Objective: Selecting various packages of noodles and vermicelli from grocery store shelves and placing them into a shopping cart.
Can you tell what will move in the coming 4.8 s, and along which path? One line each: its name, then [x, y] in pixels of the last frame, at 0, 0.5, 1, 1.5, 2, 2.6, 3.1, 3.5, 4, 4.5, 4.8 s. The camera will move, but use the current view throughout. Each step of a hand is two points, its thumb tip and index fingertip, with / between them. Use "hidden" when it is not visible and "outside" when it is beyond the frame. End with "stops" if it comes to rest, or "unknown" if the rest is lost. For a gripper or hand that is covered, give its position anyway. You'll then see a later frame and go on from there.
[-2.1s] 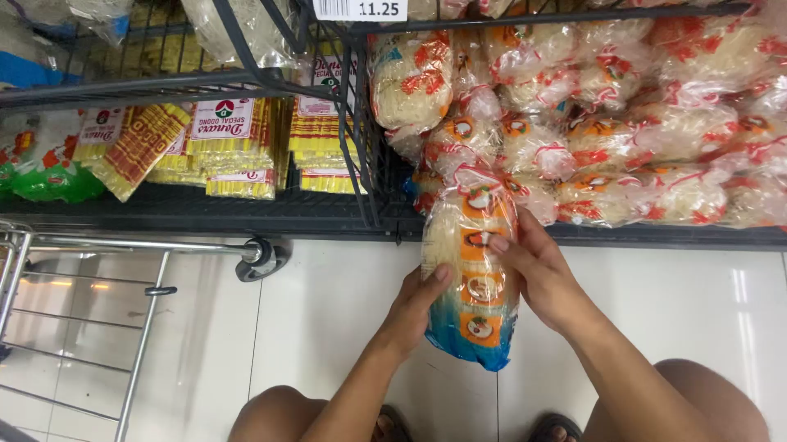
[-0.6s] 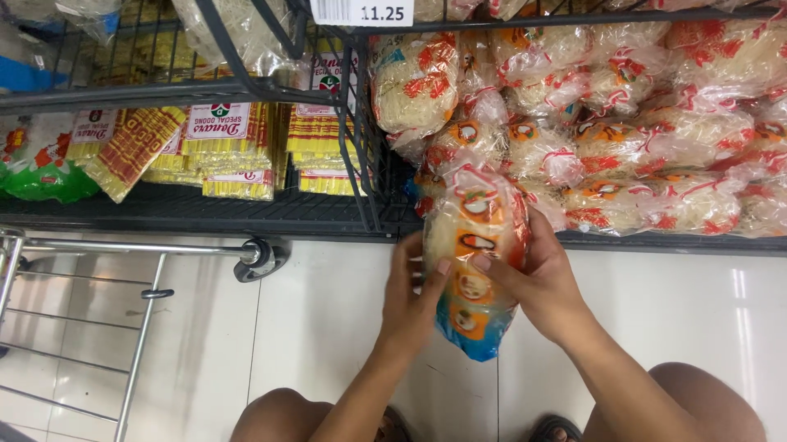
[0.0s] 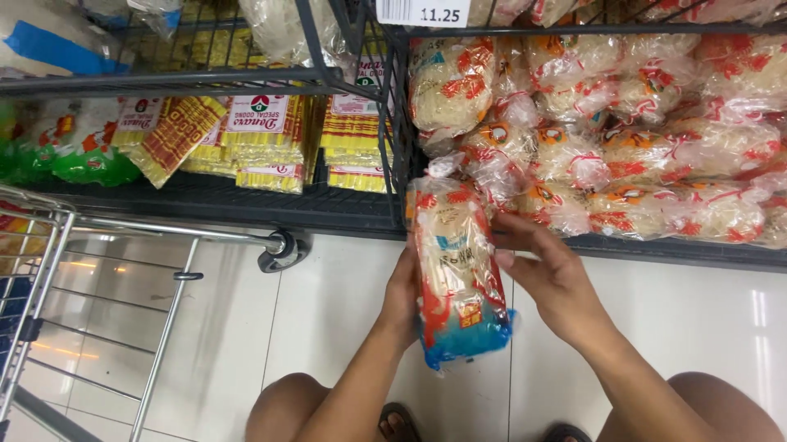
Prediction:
orange and blue vermicelli bag: [457, 270] [466, 268] [478, 275] [476, 279] [475, 279] [426, 293] [351, 257] [437, 200] [422, 170] [431, 164] [425, 141]
left hand: [409, 238]/[453, 230] [414, 233]/[456, 228] [472, 286]/[463, 231] [471, 297]/[465, 229] [471, 296]/[463, 228] [429, 313]/[405, 270] [354, 292]/[320, 236] [442, 243]/[375, 196] [444, 181]/[385, 172] [441, 202]/[387, 154] [325, 187]/[324, 177]
right hand: [504, 255]/[499, 220] [483, 260]/[489, 214] [483, 253]/[493, 209] [484, 234]/[487, 209] [482, 234]/[484, 207] [438, 308]/[440, 247] [405, 306]/[400, 254] [433, 213]/[442, 131] [420, 194]/[424, 155] [434, 166]/[452, 151] [426, 194]/[428, 180]

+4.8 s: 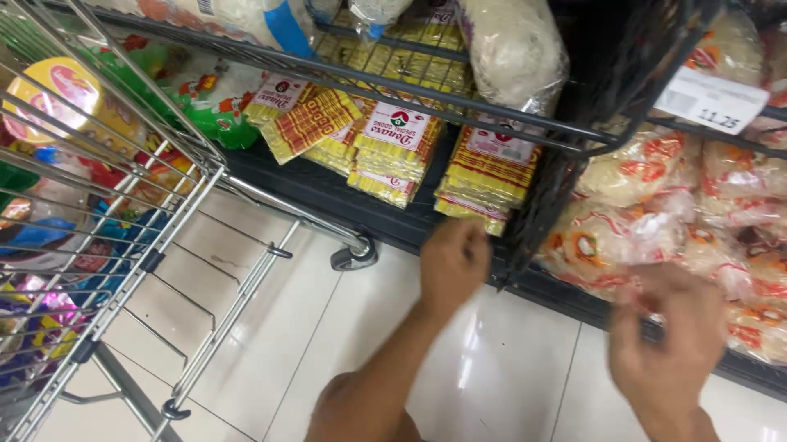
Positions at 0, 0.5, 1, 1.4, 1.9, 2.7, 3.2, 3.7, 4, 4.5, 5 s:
yellow Donars Special Odong noodle pack: [496, 150] [496, 150] [482, 144] [440, 170] [419, 258] [415, 277] [408, 274] [411, 275] [410, 274] [378, 257] [385, 264]
left hand: [480, 234]/[483, 226] [458, 163]/[443, 162] [465, 161]/[443, 147] [420, 200]/[424, 184] [393, 280]/[399, 261] [383, 278]/[396, 274] [375, 274]/[388, 270] [378, 275]/[390, 271] [377, 274]/[389, 270] [380, 275]/[377, 251] [349, 269]/[359, 250]
right hand: [619, 285]/[630, 274] [505, 257]/[487, 232] [501, 248]/[480, 226] [498, 257]/[493, 239] [445, 262]/[437, 252] [440, 269]/[431, 263] [434, 265]/[425, 259] [437, 264]/[427, 261] [436, 264]/[427, 260] [395, 280]/[396, 259] [436, 273]/[435, 244]

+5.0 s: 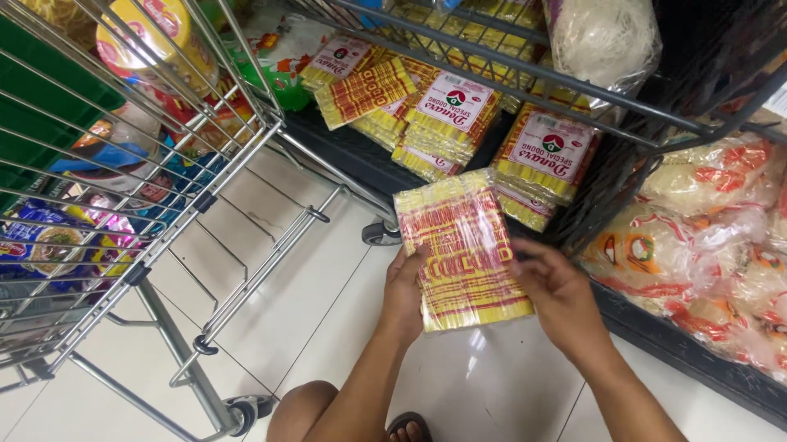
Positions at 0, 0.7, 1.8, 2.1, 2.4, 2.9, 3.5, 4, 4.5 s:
yellow Donars Special Odong noodle pack: [462, 252] [449, 248] [514, 180] [552, 185] hidden hidden hidden hidden hidden
left hand: [425, 248]/[435, 232] [420, 243]/[431, 231] [476, 188]/[479, 180] [505, 200]/[495, 188] [574, 283]/[575, 259] [720, 392]/[687, 331] unknown
right hand: [514, 271]/[516, 243] [499, 273]/[504, 244] [520, 244]/[563, 194] [535, 253]/[565, 203] [572, 229]/[546, 216] [701, 418]/[643, 346] unknown

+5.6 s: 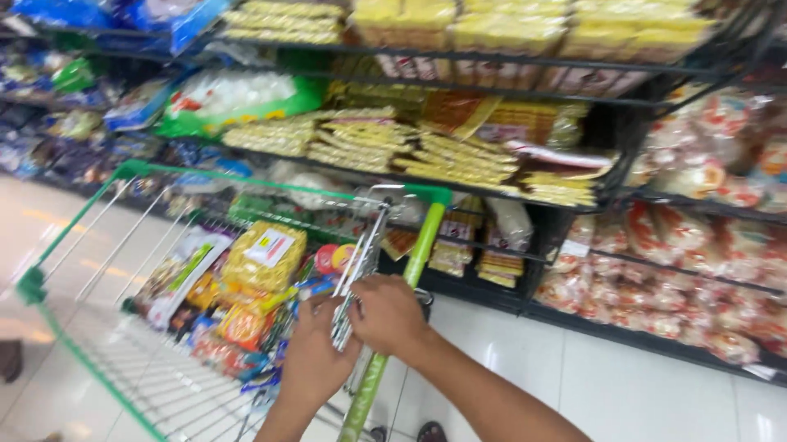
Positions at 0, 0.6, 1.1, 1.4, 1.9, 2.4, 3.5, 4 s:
metal shopping cart with green handle: [234, 295] [233, 314] [225, 314] [231, 308] [188, 310] [177, 284] [142, 331] [141, 329]
left hand: [356, 334]/[339, 297] [395, 382]/[330, 326] [374, 386]/[329, 327] [361, 387]/[321, 323] [281, 418]/[243, 351] [243, 394]/[189, 353] [244, 396]/[189, 362] [286, 348]/[260, 334]
right hand: [349, 311]/[356, 304] [385, 293]/[390, 294] [371, 290]/[381, 294] [358, 302]/[365, 298] [302, 341]/[314, 322] [256, 359]/[259, 328] [257, 369]/[256, 334] [340, 341]/[319, 324]

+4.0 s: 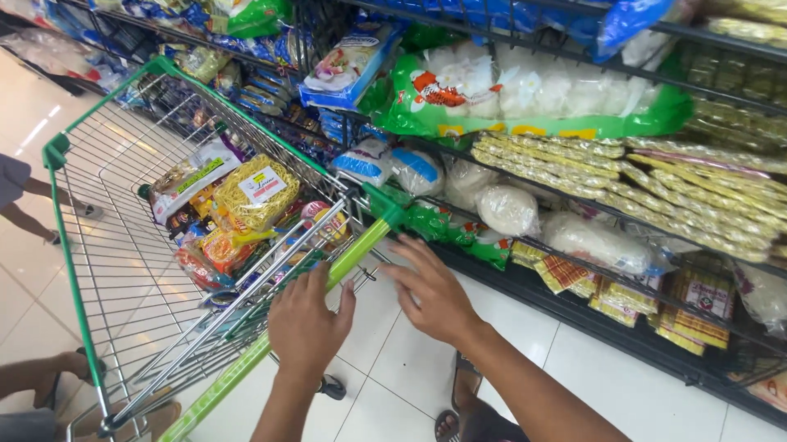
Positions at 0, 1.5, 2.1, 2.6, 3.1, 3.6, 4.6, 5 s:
metal shopping cart with green handle: [215, 233] [103, 145] [165, 141] [151, 197] stops
white vermicelli pack with red dragon print: [507, 209] [507, 209] [507, 209] [507, 209] [519, 226] [480, 269] [471, 291] [447, 300]
left hand: [347, 282]/[324, 263] [220, 204]/[206, 192] [211, 200]/[191, 175] [420, 249]/[423, 236] [463, 266]/[469, 260] [461, 243]/[476, 273] [459, 287]/[465, 254] [443, 270]/[458, 288]
right hand: [400, 287]/[383, 266] [365, 280]/[368, 272] [436, 260]/[449, 246] [515, 248]/[527, 238] [529, 236]/[535, 243] [491, 329]/[494, 333] [504, 309]/[517, 292] [503, 297]/[500, 290]

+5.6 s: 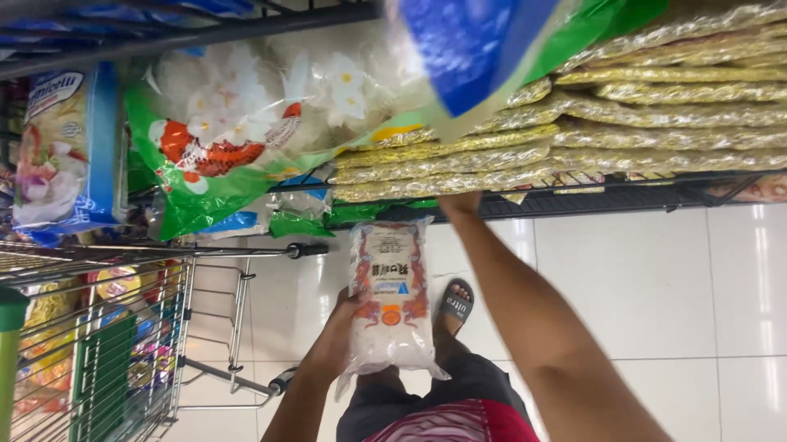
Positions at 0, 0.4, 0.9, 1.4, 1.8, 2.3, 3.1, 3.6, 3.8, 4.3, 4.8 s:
white vermicelli pack with red dragon print: [390, 298] [410, 269] [413, 281] [420, 222] [426, 149] stops
left hand: [362, 294]/[369, 284] [390, 265]/[402, 261] [396, 272]/[399, 263] [391, 202]/[406, 205] [389, 181]/[406, 184] [386, 282]/[388, 275] [342, 303]/[346, 296] [352, 282]/[353, 274] stops
right hand: [432, 173]/[447, 152] [458, 174]/[468, 152] [474, 172]/[482, 151] [515, 134]/[523, 117] [520, 132]/[519, 119] [434, 248]/[429, 233] [359, 283]/[358, 276] [376, 246]/[372, 239] [377, 255]/[373, 244] [374, 257]/[371, 244] [368, 260]/[366, 245]

